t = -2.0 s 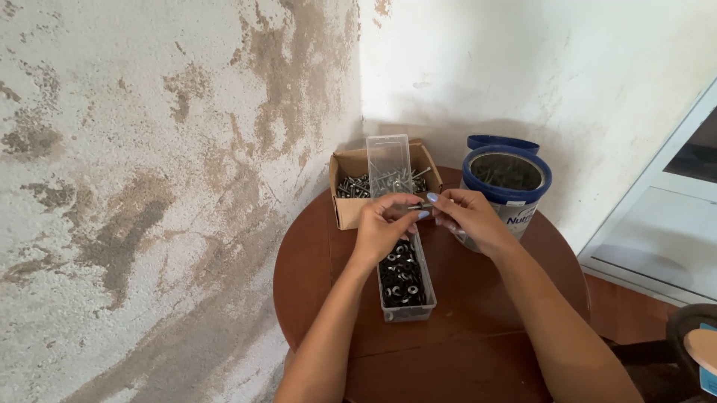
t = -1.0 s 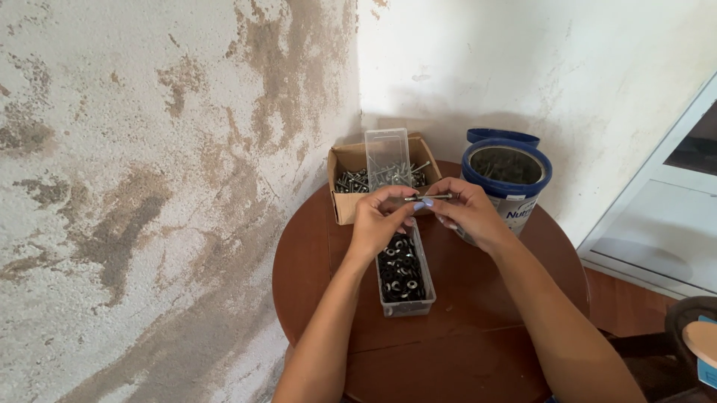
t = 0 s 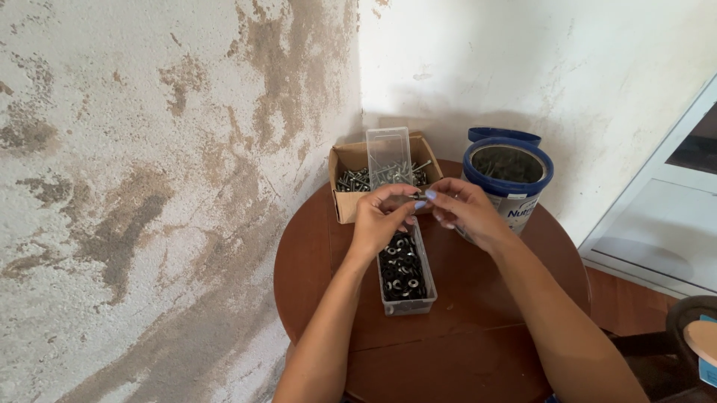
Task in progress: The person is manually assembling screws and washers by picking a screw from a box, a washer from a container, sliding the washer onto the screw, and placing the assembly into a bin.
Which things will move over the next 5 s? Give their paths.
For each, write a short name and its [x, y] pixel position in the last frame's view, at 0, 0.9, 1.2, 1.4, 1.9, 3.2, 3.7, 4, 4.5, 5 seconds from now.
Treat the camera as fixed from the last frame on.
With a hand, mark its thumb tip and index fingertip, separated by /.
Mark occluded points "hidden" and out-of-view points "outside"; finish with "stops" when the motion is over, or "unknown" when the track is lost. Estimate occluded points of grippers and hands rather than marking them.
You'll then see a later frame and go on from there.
small black washer: [416, 198] [412, 198] [415, 195] [418, 197] [384, 188] hidden hidden hidden hidden hidden
left hand: [419, 204]/[416, 189] [404, 185]/[408, 185] [421, 201]/[415, 188] [420, 201]/[416, 188] [390, 185]/[392, 190] [433, 246]/[410, 259] [427, 222]/[415, 224] [429, 221]/[418, 223] [433, 227]/[422, 226] [432, 218]/[420, 220]
right hand: [428, 194]/[428, 194] [424, 196]/[425, 195] [424, 191]/[424, 192] [428, 186]/[421, 204] [423, 193]/[422, 192] [368, 117]/[372, 107] [481, 180]/[477, 180] [471, 182]/[468, 180] [480, 187]/[478, 183] [519, 142]/[519, 132]

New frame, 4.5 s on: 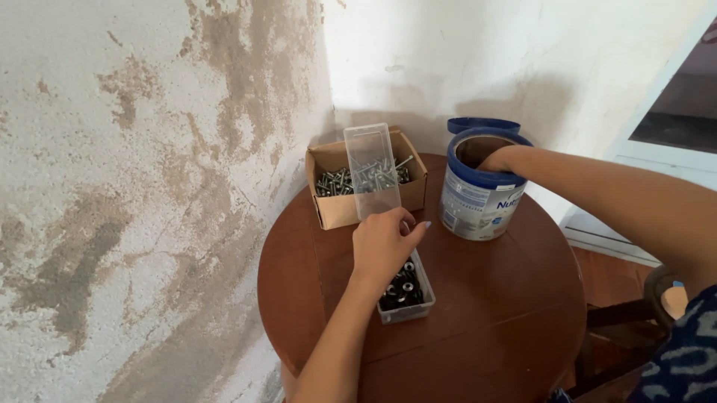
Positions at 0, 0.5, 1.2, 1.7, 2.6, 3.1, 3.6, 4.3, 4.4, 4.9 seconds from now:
long metal screw: hidden [499, 132] [402, 192] [401, 190] [400, 188] [405, 193] stops
left hand: [424, 225]/[412, 225] [422, 215]/[409, 218] [383, 184]/[391, 216] [380, 184]/[391, 208] [378, 185]/[392, 206] [386, 186]/[399, 211] [382, 185]/[396, 207] [384, 185]/[396, 208] [384, 186]/[397, 207] [390, 189]/[403, 210]
right hand: [464, 178]/[461, 174] [500, 130]/[499, 120] [418, 195]/[420, 178] [414, 202]/[415, 180] [415, 200]/[413, 177] [419, 186]/[419, 208] [418, 199]/[418, 185] [419, 198]/[419, 180] [420, 199]/[419, 184] [423, 182]/[421, 204]

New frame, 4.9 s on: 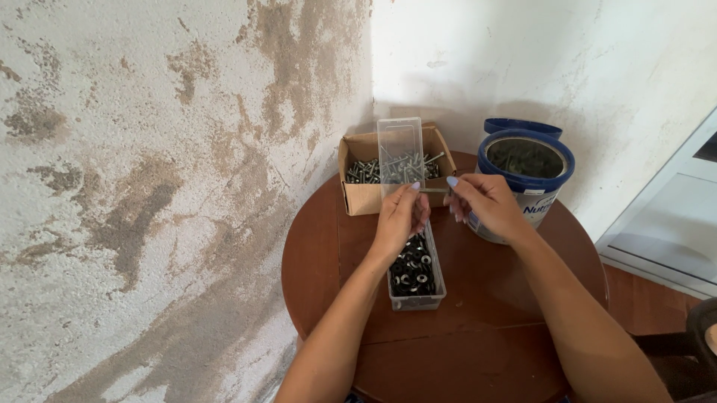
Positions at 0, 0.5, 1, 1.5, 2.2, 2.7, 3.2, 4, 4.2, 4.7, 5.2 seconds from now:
right hand: [452, 180]/[448, 202] [446, 199]/[449, 180] [449, 188]/[446, 197] [450, 193]/[450, 172] [445, 200]/[449, 182] [448, 183]/[452, 212] [447, 199]/[447, 177] [449, 183]/[446, 211] [454, 176]/[444, 190] [447, 188]/[446, 202] [451, 195]/[449, 178]

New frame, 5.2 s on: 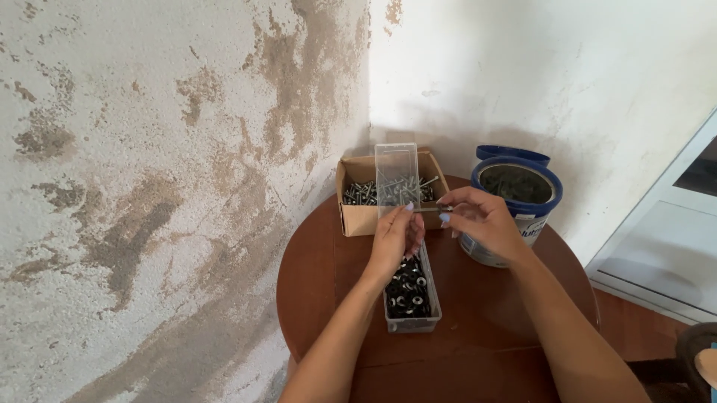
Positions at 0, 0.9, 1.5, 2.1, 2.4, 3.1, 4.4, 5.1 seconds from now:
small black washer: [444, 208] hidden hidden [439, 212] [433, 211] [428, 213] stops
left hand: [411, 204]/[422, 225] [415, 207]/[424, 229] [419, 210]/[428, 233] [412, 205]/[423, 226] [417, 205]/[417, 221] [432, 220]/[427, 205] [427, 221]/[424, 207] [433, 224]/[429, 208]
right hand: [446, 217]/[443, 201] [446, 213]/[443, 204] [443, 211]/[441, 226] [447, 200]/[444, 226] [437, 207]/[432, 219] [439, 204]/[434, 226] [439, 216]/[436, 212] [441, 206]/[440, 229]

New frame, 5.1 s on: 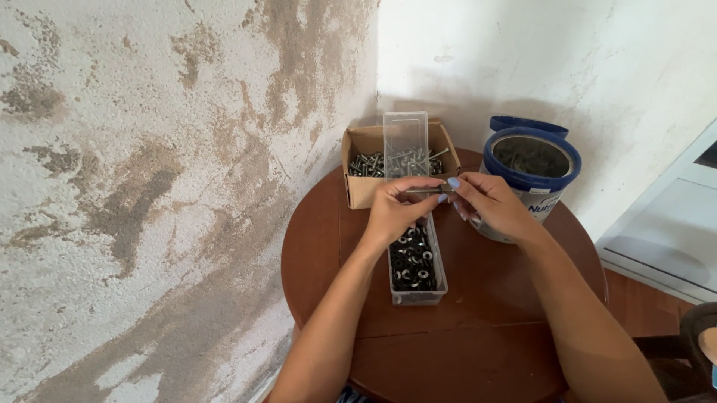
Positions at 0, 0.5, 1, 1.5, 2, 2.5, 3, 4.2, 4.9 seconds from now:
right hand: [453, 178]/[451, 203] [457, 174]/[449, 198] [452, 183]/[448, 200] [456, 183]/[451, 185] [450, 180]/[452, 207] [456, 175]/[454, 191] [445, 181]/[445, 197] [452, 180]/[445, 192] [452, 191]/[450, 179]

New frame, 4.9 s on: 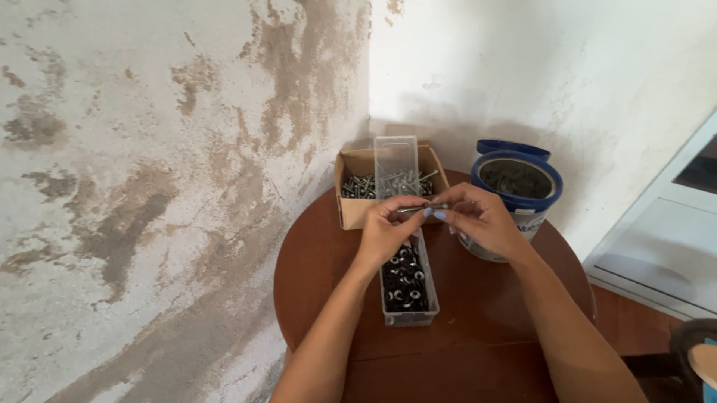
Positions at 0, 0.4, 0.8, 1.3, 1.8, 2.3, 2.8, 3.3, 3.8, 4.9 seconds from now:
right hand: [439, 212]/[437, 201] [435, 199]/[440, 229] [434, 203]/[433, 217] [442, 198]/[443, 226] [449, 193]/[441, 205] [442, 205]/[439, 210] [441, 198]/[437, 223] [436, 210]/[436, 210] [443, 194]/[445, 228] [441, 198]/[441, 225]

